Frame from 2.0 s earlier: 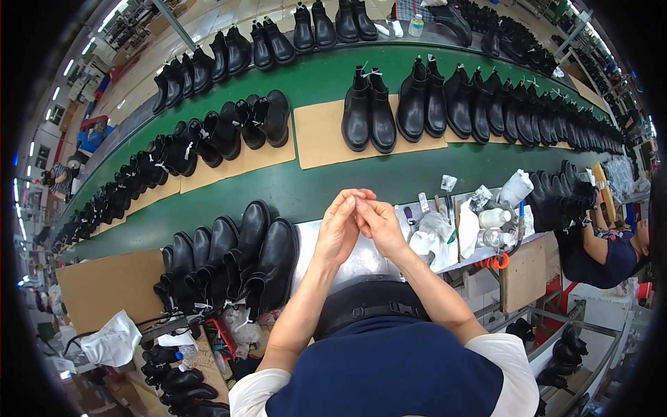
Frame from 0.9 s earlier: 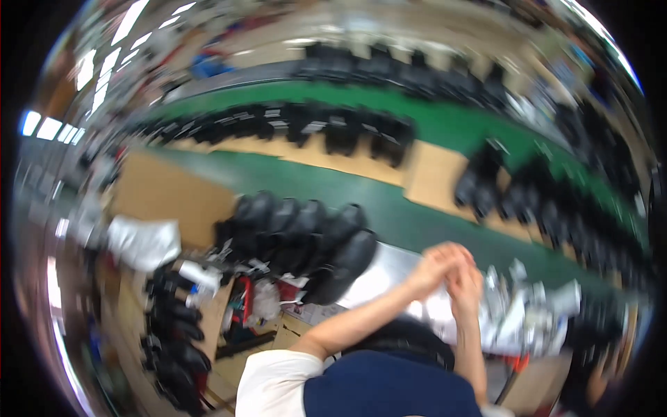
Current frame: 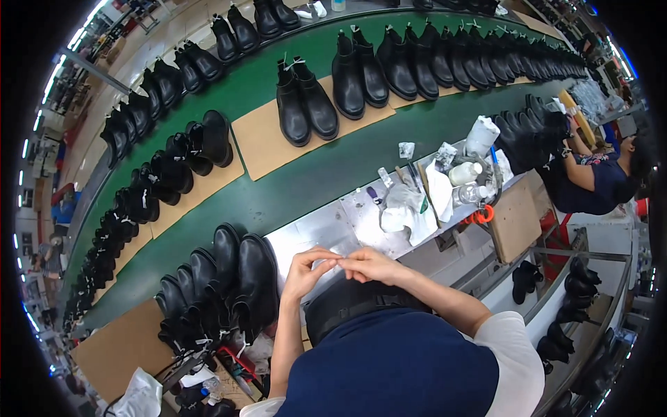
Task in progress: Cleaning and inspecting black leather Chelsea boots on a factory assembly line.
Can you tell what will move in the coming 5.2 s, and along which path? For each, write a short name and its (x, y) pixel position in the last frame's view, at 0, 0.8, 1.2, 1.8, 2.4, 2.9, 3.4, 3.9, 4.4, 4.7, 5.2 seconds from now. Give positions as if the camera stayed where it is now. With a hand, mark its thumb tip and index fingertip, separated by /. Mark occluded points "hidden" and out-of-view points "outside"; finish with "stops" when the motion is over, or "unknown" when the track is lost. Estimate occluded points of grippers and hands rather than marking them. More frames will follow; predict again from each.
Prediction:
purple-handled thread snips: (373, 195) (373, 195) hidden hidden (269, 203) (297, 207) stops
crumpled white cloth: (401, 214) (388, 215) (377, 226) (393, 207) (400, 211) stops
left hand: (332, 262)/(334, 258) (315, 242)/(317, 237) (354, 241)/(342, 219) (379, 224)/(366, 206) (278, 193)/(292, 183) (314, 213)/(289, 188) (316, 213)/(297, 191) (317, 214)/(297, 190) (314, 213)/(303, 191) stops
right hand: (338, 264)/(349, 278) (397, 218)/(394, 200) (403, 221)/(401, 206) (436, 214)/(441, 207) (332, 189)/(326, 173) (302, 178)/(302, 165) (303, 185)/(298, 168) (306, 186)/(298, 172) stops

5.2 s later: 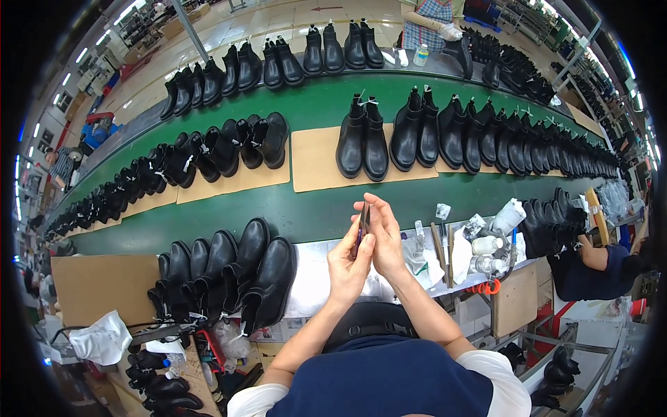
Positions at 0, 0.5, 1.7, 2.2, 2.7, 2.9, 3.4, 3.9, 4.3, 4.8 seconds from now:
purple-handled thread snips: (363, 224) (364, 225) (363, 224) (352, 231) (341, 226) (342, 226) (343, 227) (351, 231) (358, 242) (389, 220)
left hand: (369, 237)/(365, 216) (371, 239)/(362, 217) (366, 238)/(363, 217) (350, 232)/(363, 216) (340, 226)/(349, 209) (342, 227)/(350, 212) (341, 227)/(352, 215) (349, 230)/(360, 218) (370, 244)/(356, 210) (362, 258)/(373, 223)
right hand: (373, 209)/(364, 198) (373, 211)/(368, 196) (370, 210)/(362, 198) (369, 207)/(370, 195) (368, 208)/(376, 193) (371, 208)/(378, 194) (416, 182)/(417, 208) unknown

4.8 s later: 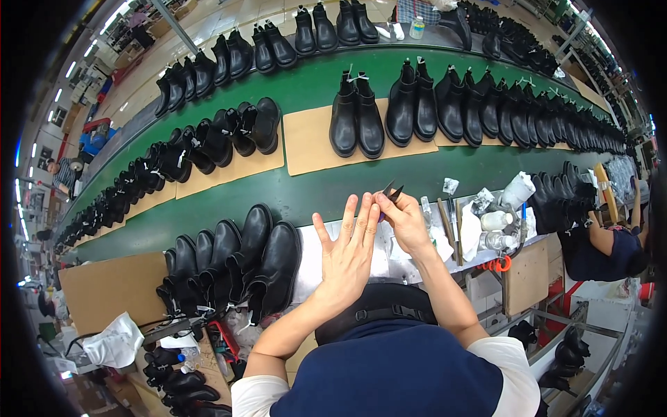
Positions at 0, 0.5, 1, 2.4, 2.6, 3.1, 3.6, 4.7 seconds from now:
purple-handled thread snips: (388, 200) (388, 200) (387, 199) (378, 198) (367, 207) stops
left hand: (362, 241)/(371, 205) (370, 251)/(373, 207) (375, 252)/(374, 208) (361, 236)/(349, 192) (362, 234)/(351, 197) (363, 237)/(353, 205) (362, 241)/(358, 203) (367, 243)/(359, 205)
right hand: (381, 196)/(372, 202) (381, 197)/(373, 203) (380, 197)/(373, 204) (375, 208)/(379, 189) (363, 218)/(371, 204) (362, 220)/(374, 213) (365, 219)/(378, 218) (366, 214)/(376, 229)

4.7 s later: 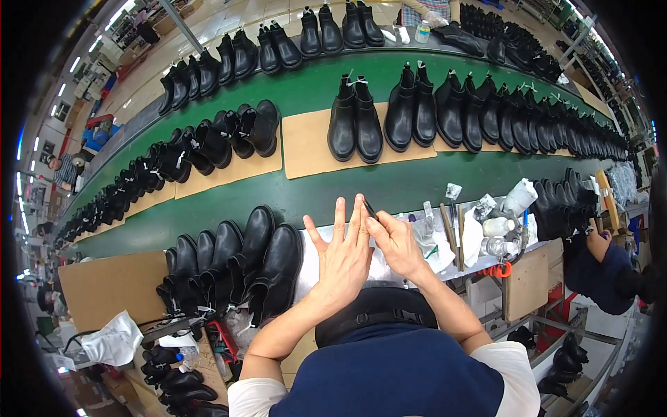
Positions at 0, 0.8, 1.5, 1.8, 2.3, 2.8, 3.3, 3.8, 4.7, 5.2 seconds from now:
purple-handled thread snips: (372, 214) (372, 242) (372, 240) (373, 240) (373, 241) (379, 238) (374, 241) (373, 241) (375, 243) (385, 235)
left hand: (369, 249)/(361, 211) (358, 273)/(359, 236) (359, 271)/(363, 236) (358, 272)/(363, 235) (347, 267)/(363, 236) (353, 270)/(368, 236) (337, 263)/(360, 236) (340, 266)/(362, 237) (328, 262)/(364, 237) (328, 261)/(365, 233)
right hand: (369, 221)/(378, 236) (366, 249)/(383, 259) (369, 246)/(380, 261) (370, 245)/(380, 260) (371, 248)/(383, 259) (377, 246)/(381, 263) (371, 251)/(385, 260) (371, 249)/(379, 263) (375, 252)/(381, 264) (383, 241)/(376, 254)

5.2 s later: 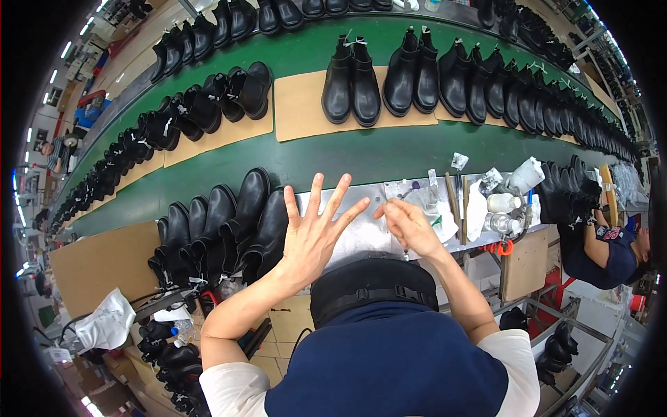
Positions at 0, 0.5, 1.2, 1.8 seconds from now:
left hand: (325, 229)/(366, 200) (337, 231)/(372, 206) (348, 242)/(368, 210) (352, 239)/(375, 205)
right hand: (385, 209)/(377, 223) (394, 203)/(376, 198) stops

